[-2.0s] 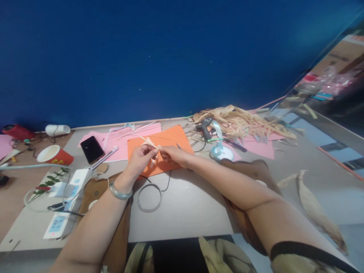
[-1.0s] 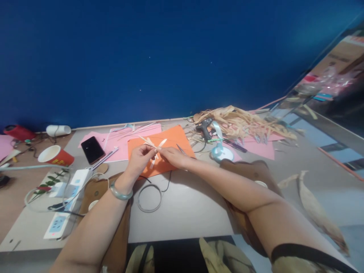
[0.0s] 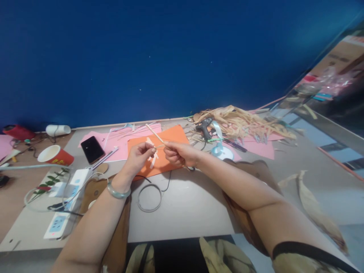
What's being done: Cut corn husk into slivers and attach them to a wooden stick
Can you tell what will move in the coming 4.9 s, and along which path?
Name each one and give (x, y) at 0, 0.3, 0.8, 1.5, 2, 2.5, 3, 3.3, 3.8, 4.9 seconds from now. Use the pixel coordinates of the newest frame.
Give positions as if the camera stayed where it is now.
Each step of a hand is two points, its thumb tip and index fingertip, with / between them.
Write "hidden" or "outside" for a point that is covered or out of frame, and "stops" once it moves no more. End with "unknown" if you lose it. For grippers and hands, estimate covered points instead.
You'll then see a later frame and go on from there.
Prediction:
wooden stick: (161, 141) (170, 126) (158, 147) (174, 127) (172, 129) (169, 135) (168, 133) (171, 128) (155, 145) (170, 128)
narrow corn husk sliver: (160, 147) (158, 142) (159, 149) (160, 144) (162, 152) (161, 155) (159, 151) (160, 149) (159, 146) (158, 145)
left hand: (157, 148)/(154, 151) (155, 147)/(153, 150) (160, 150)/(156, 151) (158, 149)/(156, 151) (164, 158)/(160, 160) (164, 158)/(162, 163) (161, 156)/(158, 158) (160, 154)/(156, 158) (159, 150)/(155, 153) (158, 150)/(155, 153)
right hand: (164, 142)/(175, 152) (171, 130)/(179, 144) (160, 143)/(172, 155) (165, 138)/(172, 142) (164, 144)/(169, 147) (161, 150)/(165, 149) (162, 145)/(164, 148) (163, 142)/(167, 146) (157, 149)/(161, 155) (171, 130)/(175, 144)

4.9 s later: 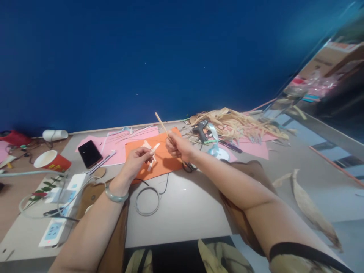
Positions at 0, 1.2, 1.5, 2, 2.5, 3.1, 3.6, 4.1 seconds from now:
wooden stick: (166, 131) (164, 131) (170, 135) (170, 144) (167, 148) stops
black-handled scissors: (185, 163) (185, 163) (185, 163) (185, 163) (185, 163) (185, 169) (184, 167) (174, 156)
narrow corn husk sliver: (155, 148) (153, 147) (158, 161) (157, 167) stops
left hand: (155, 152)/(152, 156) (152, 151)/(150, 155) (155, 160)/(153, 165) (141, 157)/(143, 155) (139, 151)/(140, 149) (137, 151)/(138, 152) (135, 154)/(135, 154) (140, 142)/(138, 142)
right hand: (167, 132)/(171, 147) (166, 133)/(173, 146) (172, 136)/(173, 139) (175, 142)/(172, 142) (172, 148)/(171, 146) (183, 167)/(184, 162) (192, 169)/(188, 165) (189, 156)/(184, 156)

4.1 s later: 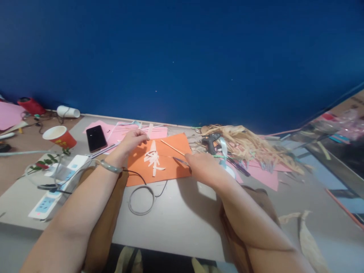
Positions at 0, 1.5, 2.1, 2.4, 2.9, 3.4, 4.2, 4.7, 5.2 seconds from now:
black-handled scissors: (184, 163) (177, 140) (170, 146) (173, 141) (165, 151) stops
pale corn husk piece: (144, 142) (159, 142) (165, 158) (163, 147) (151, 132) (152, 134) (152, 134) (154, 139) (154, 140)
left hand: (148, 138)/(146, 138) (156, 145)/(163, 141) (165, 160)/(164, 161) (163, 153)/(161, 154) (153, 136)/(154, 139) (153, 138)/(154, 141) (153, 138)/(154, 141) (156, 142)/(156, 145) (157, 143)/(156, 146)
right hand: (195, 166)/(189, 164) (172, 151)/(181, 143) (168, 155)/(175, 149) (168, 152)/(177, 146) (162, 160)/(166, 152) (161, 162)/(166, 153) stops

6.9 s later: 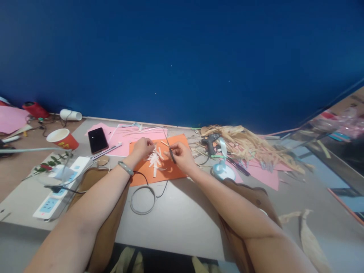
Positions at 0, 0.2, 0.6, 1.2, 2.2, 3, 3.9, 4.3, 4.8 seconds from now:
black-handled scissors: (169, 147) (172, 146) (173, 144) (173, 142) (162, 152) stops
wide corn husk piece: (154, 147) (156, 143) (160, 145) (166, 145) (152, 135) (154, 137) stops
left hand: (154, 147)/(153, 148) (154, 143)/(154, 143) (156, 144)/(160, 142) (166, 147)/(162, 138) (154, 137)/(150, 136) (155, 138)/(151, 138) (156, 140)/(150, 136) (156, 140)/(151, 136) (159, 143)/(154, 139)
right hand: (164, 152)/(170, 149) (166, 150)/(172, 148) (167, 147)/(173, 146) (166, 150)/(173, 145) (158, 161)/(165, 155) stops

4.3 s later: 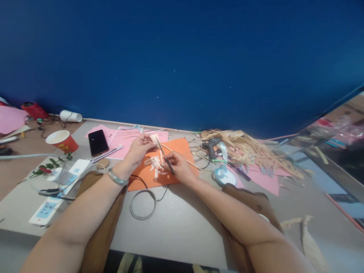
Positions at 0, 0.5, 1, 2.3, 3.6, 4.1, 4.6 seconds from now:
wide corn husk piece: (155, 140) (158, 142) (158, 143) (154, 141) (154, 142) (156, 144) (158, 148)
left hand: (158, 144)/(153, 140) (161, 146)/(155, 142) (161, 147)/(155, 143) (156, 143)/(151, 140) (157, 145)/(152, 141) (158, 149)/(154, 144) (160, 151)/(156, 146)

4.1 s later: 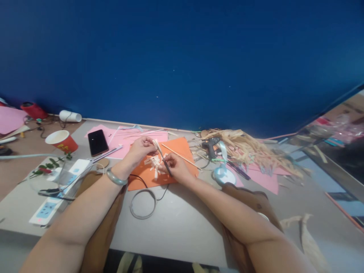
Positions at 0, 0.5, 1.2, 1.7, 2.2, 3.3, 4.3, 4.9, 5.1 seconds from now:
black-handled scissors: (163, 159) (164, 159) (164, 160) (186, 137) (175, 129) (173, 152) (152, 205) (152, 223) (154, 236)
wide corn husk piece: (156, 144) (158, 147) (158, 152) hidden hidden hidden hidden hidden hidden
left hand: (158, 148)/(153, 144) (160, 151)/(155, 146) (158, 155)/(155, 150) (152, 154)/(154, 150) (157, 157)/(161, 156) (149, 151)/(152, 150) (152, 156)/(156, 156) (152, 157)/(157, 153) (154, 158)/(159, 152)
right hand: (158, 168)/(166, 163) (159, 167)/(166, 163) (159, 165)/(166, 162) (177, 144)/(184, 139) (178, 134)/(176, 130) (175, 157)/(175, 153) (162, 197)/(154, 191) (162, 214)/(152, 212) (168, 223)/(156, 223)

